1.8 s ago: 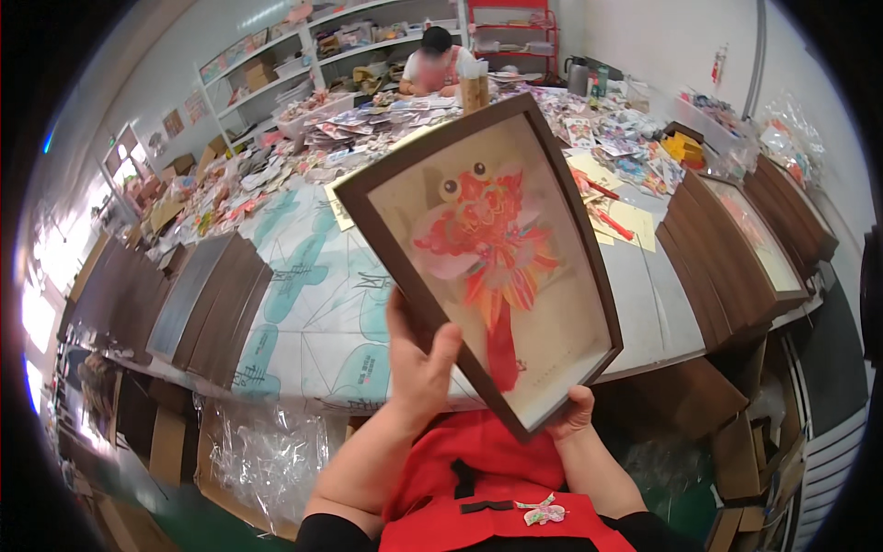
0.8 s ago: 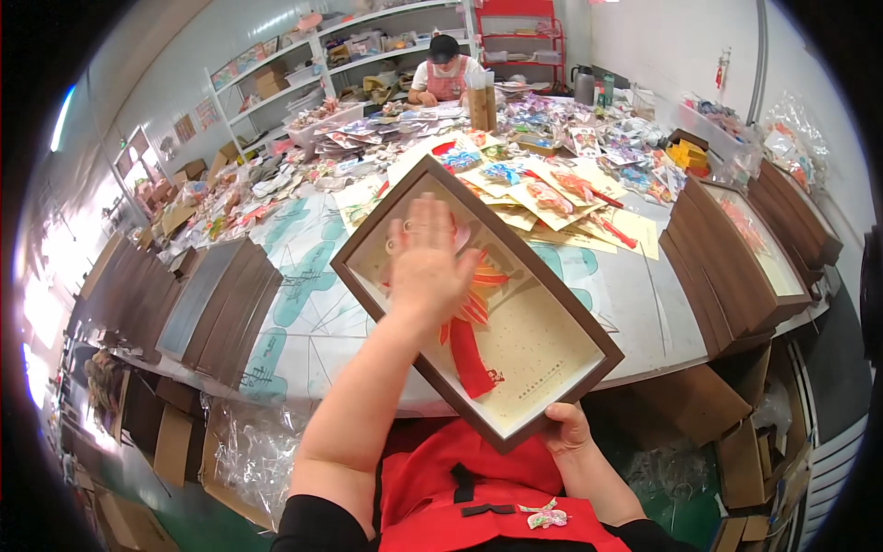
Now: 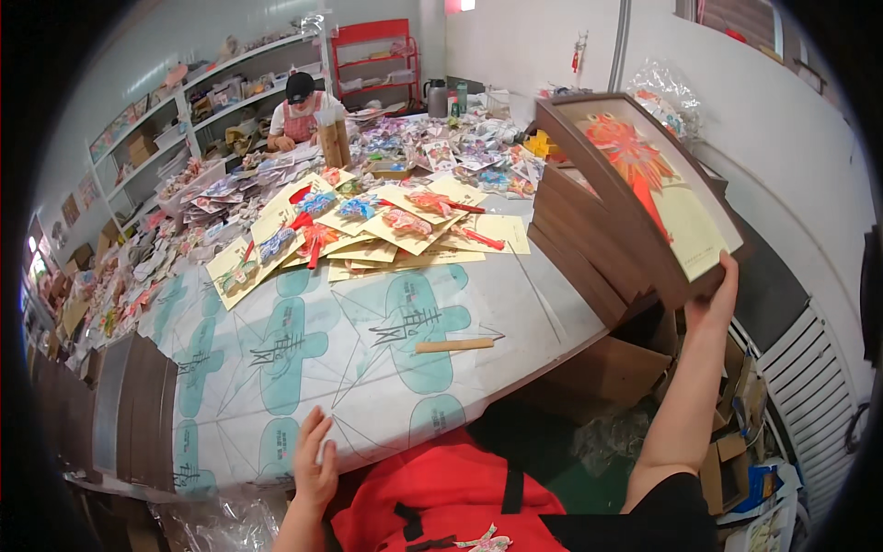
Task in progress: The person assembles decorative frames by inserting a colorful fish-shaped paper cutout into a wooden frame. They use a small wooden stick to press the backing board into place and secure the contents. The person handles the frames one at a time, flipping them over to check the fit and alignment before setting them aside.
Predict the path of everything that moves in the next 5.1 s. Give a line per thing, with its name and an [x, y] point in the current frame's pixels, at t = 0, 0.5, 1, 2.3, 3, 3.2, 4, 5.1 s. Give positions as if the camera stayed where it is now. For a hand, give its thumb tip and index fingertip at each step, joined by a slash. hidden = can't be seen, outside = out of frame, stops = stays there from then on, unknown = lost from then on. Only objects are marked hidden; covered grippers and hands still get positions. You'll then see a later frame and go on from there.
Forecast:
wooden frame with red paper fish: [646, 193] [626, 192] hidden hidden [606, 194] stops
empty wooden frame with black backing: [113, 403] [113, 403] [113, 403] [111, 407] [145, 418] [241, 403] [339, 398] hidden
long thin metal blade: [541, 301] [541, 301] [541, 301] [541, 301] [541, 301] [541, 301] [543, 294] [561, 256]
clear plastic wrap: hidden hidden hidden [113, 406] [146, 419] [242, 404] [341, 399] hidden
left hand: [330, 444]/[329, 421] [276, 476]/[276, 462] [284, 507]/[260, 493] [112, 461]/[125, 468] [156, 487]/[155, 478] [209, 488]/[210, 473] [272, 462]/[267, 449] unknown
right hand: [725, 250]/[709, 239] [696, 203]/[686, 209] unknown

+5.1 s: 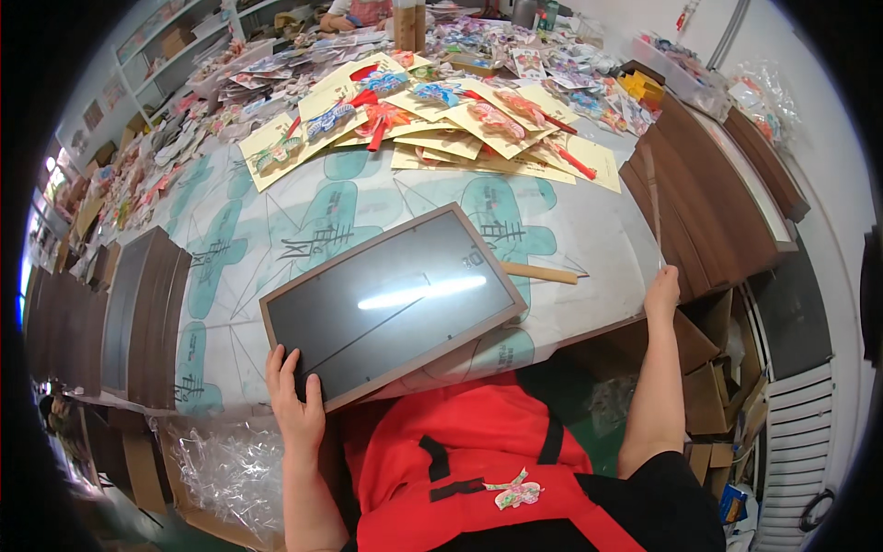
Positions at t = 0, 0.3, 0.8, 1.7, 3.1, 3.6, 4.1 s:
long thin metal blade: [654, 207] [553, 262] [594, 246] [538, 278] [608, 242] stops
clear plastic wrap: hidden hidden [403, 300] hidden [425, 317] [426, 303] [440, 304]
right hand: [659, 270]/[661, 270] [551, 273]/[559, 262] [584, 247]/[569, 251] [422, 342]/[419, 351] [477, 356]/[473, 327] [473, 342]/[472, 303] [531, 276]/[533, 262]

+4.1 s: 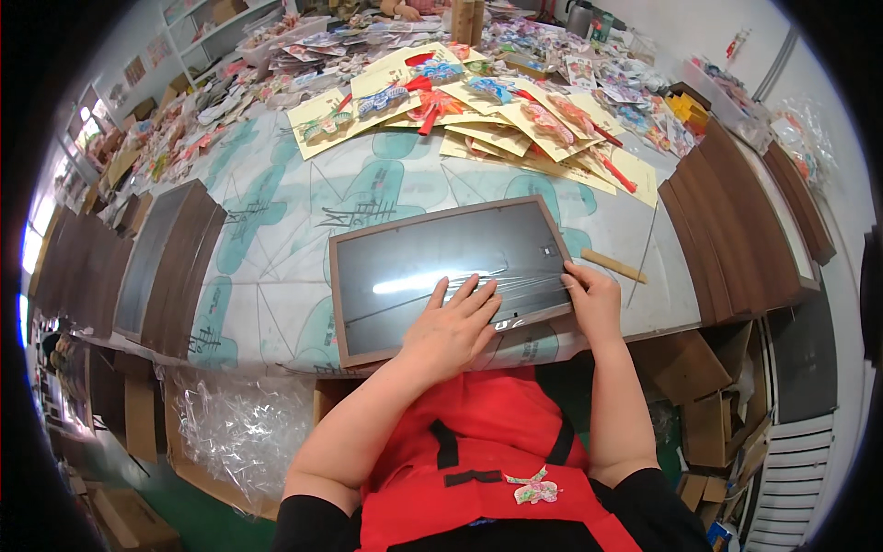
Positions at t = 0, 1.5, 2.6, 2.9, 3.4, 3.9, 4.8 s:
clear plastic wrap: [476, 290] [467, 268] [328, 344] [322, 346] [317, 349] stops
left hand: [492, 329]/[497, 297] [536, 231]/[537, 230] [381, 372]/[365, 347] [385, 378]/[373, 367] [362, 376]/[359, 363] [360, 379]/[357, 376] [366, 384]/[363, 382]
right hand: [567, 277]/[570, 264] [563, 280]/[561, 266] [505, 300]/[505, 272] [484, 316]/[481, 295] [486, 316]/[481, 296] unknown

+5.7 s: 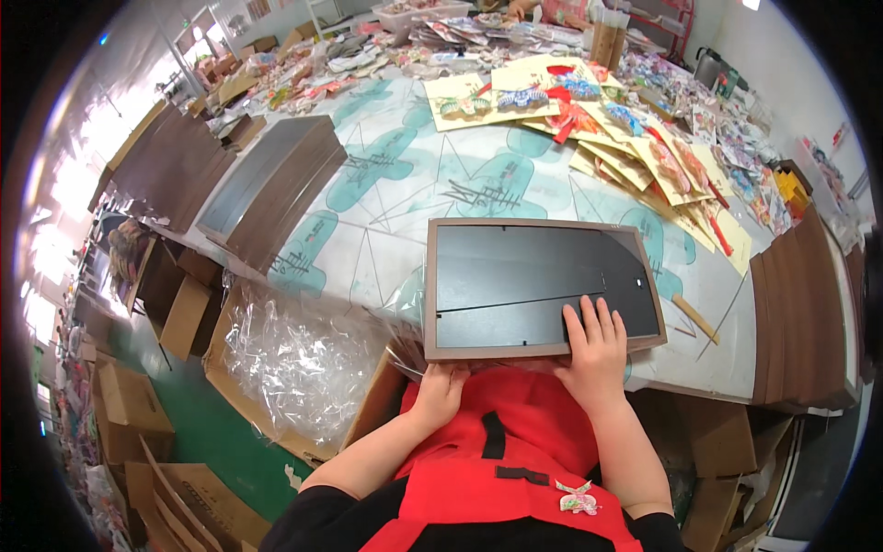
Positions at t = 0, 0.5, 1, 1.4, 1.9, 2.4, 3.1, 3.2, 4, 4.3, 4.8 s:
empty wooden frame with black backing: [541, 287] [664, 196] [734, 225] [726, 207] [547, 272] [525, 285] stops
small flat wooden stick: [695, 319] [695, 319] [695, 319] [695, 319] [695, 319] [695, 319] [695, 319] [695, 319] [703, 310] [575, 296] [508, 318]
clear plastic wrap: [410, 331] [538, 188] [468, 262] [343, 321] [319, 333] [293, 333] [312, 332] [311, 334] [303, 344] [297, 353] [297, 353]
left hand: [464, 369]/[466, 362] [512, 269]/[510, 266] [398, 329]/[400, 326] [296, 353]/[288, 342] [375, 370]/[362, 345] [329, 337]/[313, 325] [310, 338]/[297, 327] [302, 328]/[282, 313] [318, 348]/[320, 340] [348, 373]/[334, 351] [418, 334]/[407, 306]
right hand: [564, 363]/[574, 308] [660, 314]/[693, 276] [767, 279]/[769, 270] [737, 284]/[761, 269] [559, 333]/[551, 306] [519, 347]/[514, 327] [710, 348]/[716, 351] [710, 347]/[715, 351] [703, 324]/[704, 316] [593, 311]/[585, 293] [526, 322]/[517, 313]

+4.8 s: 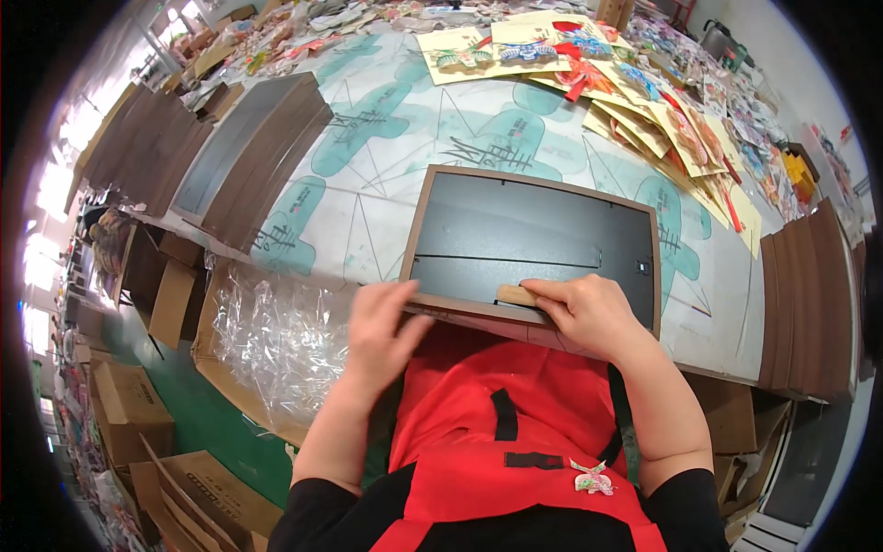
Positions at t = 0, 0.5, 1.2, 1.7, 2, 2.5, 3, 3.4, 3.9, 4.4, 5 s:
small flat wooden stick: [524, 297] [520, 295] [445, 268] [433, 265] [440, 254] [514, 200] [511, 201] [512, 199] [514, 196] [512, 195] [575, 241]
left hand: [422, 316]/[409, 286] [493, 316]/[490, 291] [412, 266]/[411, 241] [411, 270]/[410, 245] [418, 268]/[411, 240] [425, 277]/[415, 242] [423, 278]/[414, 241] [422, 276]/[413, 239] [422, 276]/[413, 238] [422, 276]/[413, 239] [421, 261]/[410, 254]
right hand: [543, 300]/[532, 289] [537, 302]/[524, 288] [469, 280]/[450, 265] [464, 278]/[447, 265] [481, 269]/[455, 253] [537, 225]/[515, 197] [531, 228]/[517, 199] [530, 218]/[511, 195] [528, 213]/[519, 193] [526, 216]/[517, 195] [581, 272]/[583, 239]

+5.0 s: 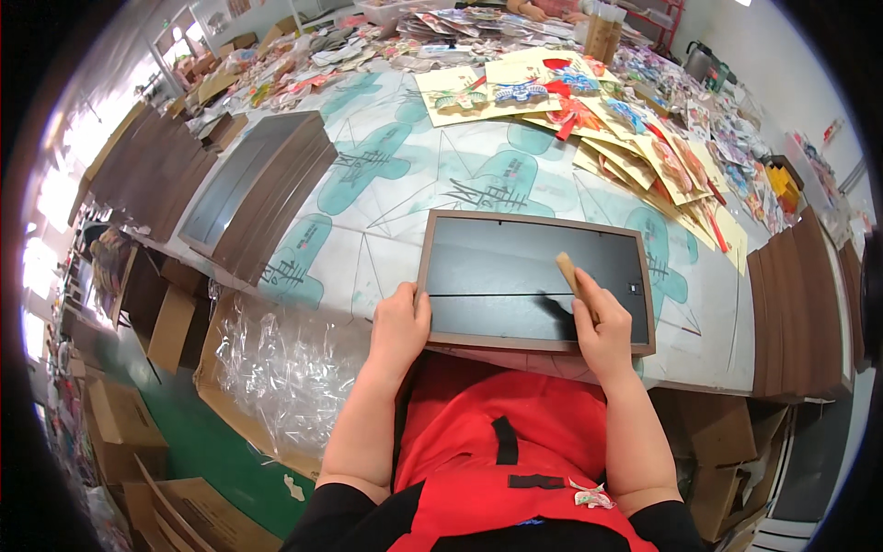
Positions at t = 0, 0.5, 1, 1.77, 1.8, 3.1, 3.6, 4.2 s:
empty wooden frame with black backing: [535, 283] [542, 285] [535, 289] [524, 289] [523, 291] [520, 290] [554, 302] [545, 303]
small flat wooden stick: [570, 275] [572, 285] [596, 261] [646, 311] [633, 317] [602, 339] [632, 282] [585, 228]
left hand: [427, 297]/[416, 290] [490, 223]/[484, 209] [483, 241]/[477, 229] [464, 350]/[474, 328] [477, 355]/[487, 327] [530, 364]/[534, 344] [568, 324]/[566, 297] [523, 246]/[520, 240]
right hand: [576, 303]/[577, 272] [578, 311]/[584, 282] [596, 293]/[603, 272] [649, 324]/[642, 320] [641, 328]/[637, 326] [616, 357]/[618, 349] [635, 305]/[641, 269] [598, 244]/[589, 231]

